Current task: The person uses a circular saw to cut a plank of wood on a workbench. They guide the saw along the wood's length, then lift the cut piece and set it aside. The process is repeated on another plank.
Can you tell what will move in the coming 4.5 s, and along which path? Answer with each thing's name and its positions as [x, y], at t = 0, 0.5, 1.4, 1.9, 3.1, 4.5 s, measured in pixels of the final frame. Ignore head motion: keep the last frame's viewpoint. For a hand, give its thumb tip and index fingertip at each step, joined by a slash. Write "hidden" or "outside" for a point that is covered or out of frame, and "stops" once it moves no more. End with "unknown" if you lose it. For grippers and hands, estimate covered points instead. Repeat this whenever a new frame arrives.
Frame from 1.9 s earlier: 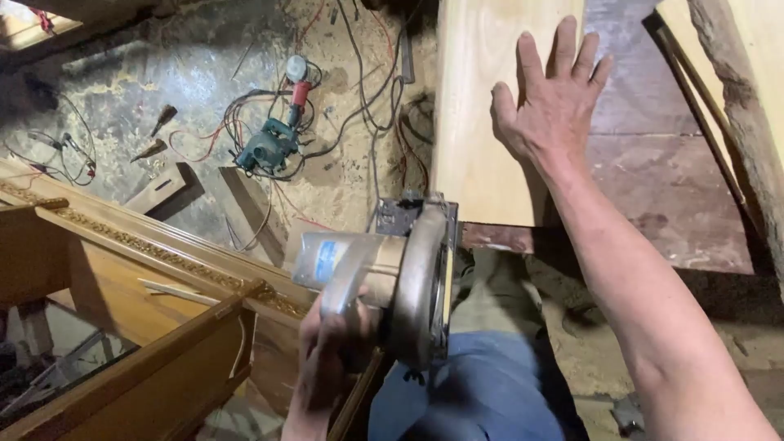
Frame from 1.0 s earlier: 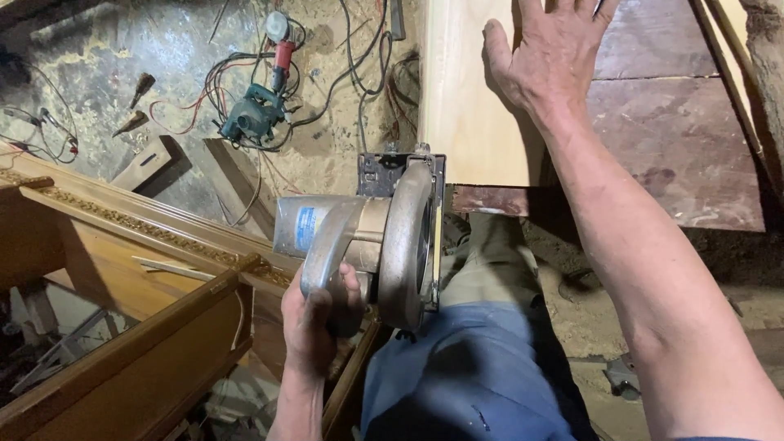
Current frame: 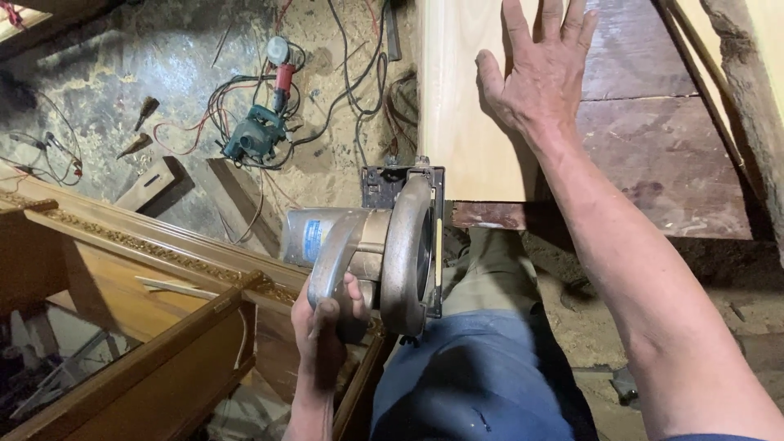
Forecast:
silver circular saw: [375, 249] [374, 244] [373, 232] [372, 220] [360, 185] [361, 125]
pale wooden plank: [485, 66] [488, 67] [489, 70] [491, 65] [492, 54] [494, 32]
left hand: [323, 302]/[351, 279] [323, 297]/[351, 274] [329, 280]/[356, 269] [323, 265]/[351, 253] [312, 223]/[346, 235] [316, 158]/[348, 168]
right hand: [484, 55]/outside [484, 58]/outside [484, 65]/outside [482, 68]/[509, 9] stops

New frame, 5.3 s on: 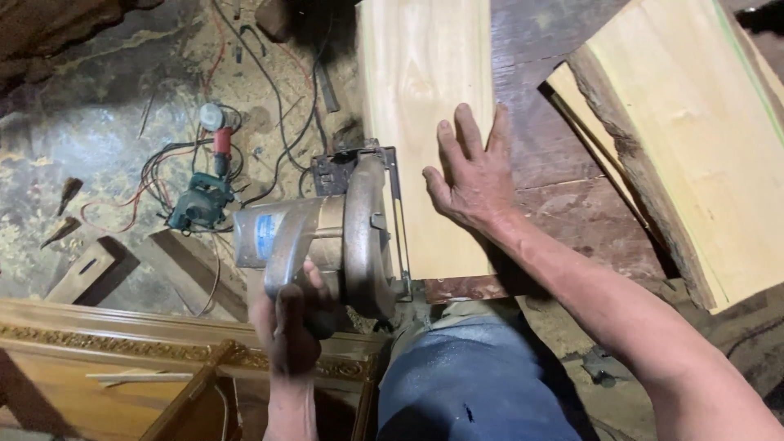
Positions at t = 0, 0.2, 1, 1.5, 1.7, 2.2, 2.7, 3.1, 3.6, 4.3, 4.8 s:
silver circular saw: [330, 236] [325, 226] [322, 185] [317, 169] [316, 164] [312, 139] [308, 108] [308, 110] [302, 118] [296, 80] [295, 58]
left hand: [285, 289]/[308, 263] [288, 272]/[302, 254] [282, 234]/[296, 215] [269, 211]/[295, 199] [271, 203]/[296, 192] [264, 172]/[291, 162] [260, 142]/[287, 135] [267, 145]/[293, 140] [258, 148]/[283, 142] [250, 111]/[278, 109] [243, 85]/[275, 85]

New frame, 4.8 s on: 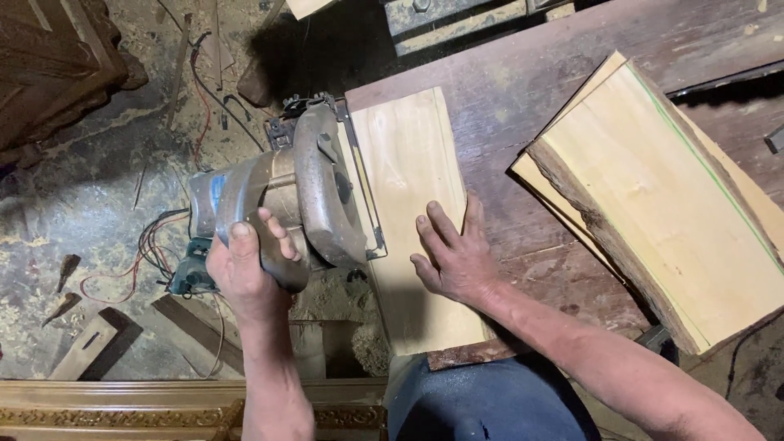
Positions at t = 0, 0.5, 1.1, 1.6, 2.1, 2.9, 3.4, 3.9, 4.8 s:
silver circular saw: [284, 190] [279, 168] [264, 360] [285, 409] outside hidden hidden [313, 434] outside
pale wooden plank: [416, 219] [414, 220] [415, 226] [439, 226] [450, 290] [434, 289] [441, 259] [415, 245] [424, 247]
left hand: [240, 226]/[269, 213] [226, 190]/[259, 186] [230, 384]/[236, 378] unknown
right hand: [412, 255]/[417, 221] [411, 251]/[417, 218] [390, 269]/[422, 218] [400, 271]/[392, 222] [522, 310]/[448, 315] [427, 239]/[464, 190] [411, 227]/[420, 172] [375, 199]/[396, 164] [409, 228]/[431, 170]

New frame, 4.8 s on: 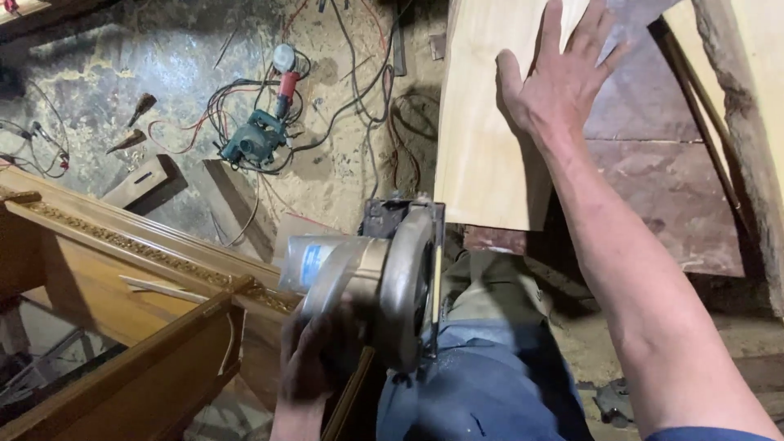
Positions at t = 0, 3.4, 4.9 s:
silver circular saw: [370, 277] [385, 274] [385, 258]
left hand: [324, 318]/[345, 311] [349, 315]/[369, 325] [355, 291]/[366, 305]
right hand: [506, 58]/outside [505, 52]/[536, 18] [504, 52]/[528, 11]

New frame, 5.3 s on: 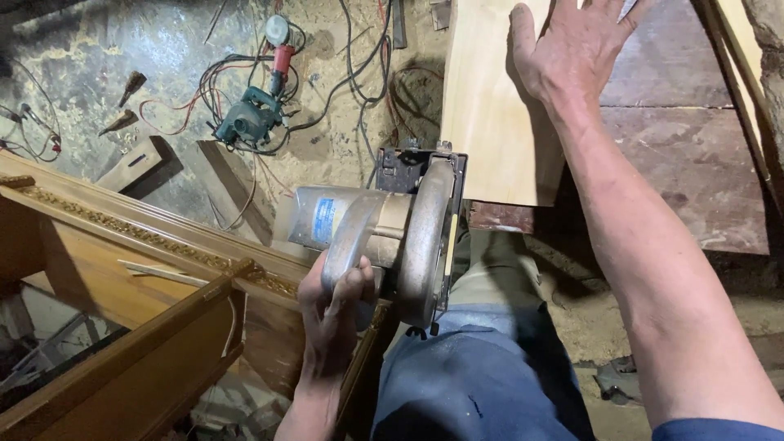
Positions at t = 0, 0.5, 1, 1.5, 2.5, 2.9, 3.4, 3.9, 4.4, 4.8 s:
silver circular saw: [388, 235] [387, 228] [387, 214] [386, 207] [390, 186] [394, 175] [391, 146] [389, 156] [387, 166] [389, 154]
pale wooden plank: [514, 71] [525, 57] [527, 53] [527, 46] [539, 22] [543, 25] [535, 27] [519, 47] [506, 66] [505, 64]
left hand: [357, 271]/[368, 283] [358, 254]/[365, 268] [360, 244]/[366, 257] [362, 234]/[364, 251] [364, 212]/[372, 234] [366, 198]/[373, 215] [362, 165]/[372, 189] [367, 190]/[374, 217] [357, 194]/[373, 211] [357, 178]/[372, 191]
right hand: [521, 12]/outside [523, 11]/outside [522, 15]/outside [521, 14]/outside [524, 9]/outside [518, 22]/outside [517, 17]/outside [513, 34]/outside [504, 56]/outside [503, 56]/outside

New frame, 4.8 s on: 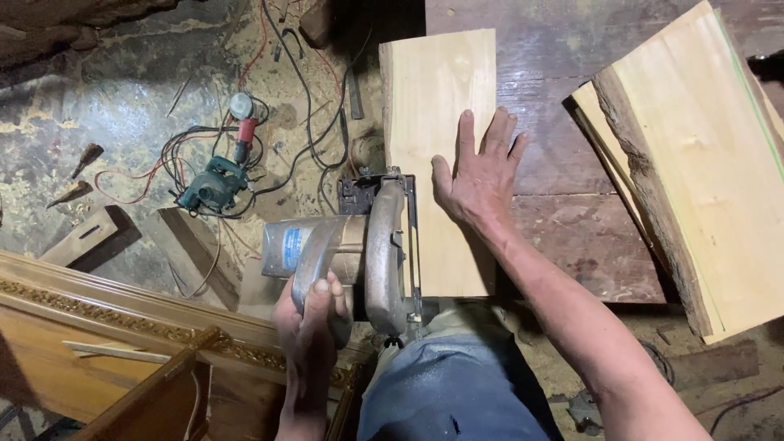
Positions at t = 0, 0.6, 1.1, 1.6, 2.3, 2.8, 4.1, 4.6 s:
silver circular saw: [350, 255] [349, 235] [348, 215] [347, 192] [343, 168] [344, 150] [342, 100] [344, 76]
left hand: [325, 279]/[338, 286] [323, 257]/[335, 262] [321, 236]/[333, 241] [321, 214]/[333, 224] [315, 186]/[329, 190] [317, 162]/[336, 178] [308, 100]/[327, 116] [305, 74]/[322, 90]

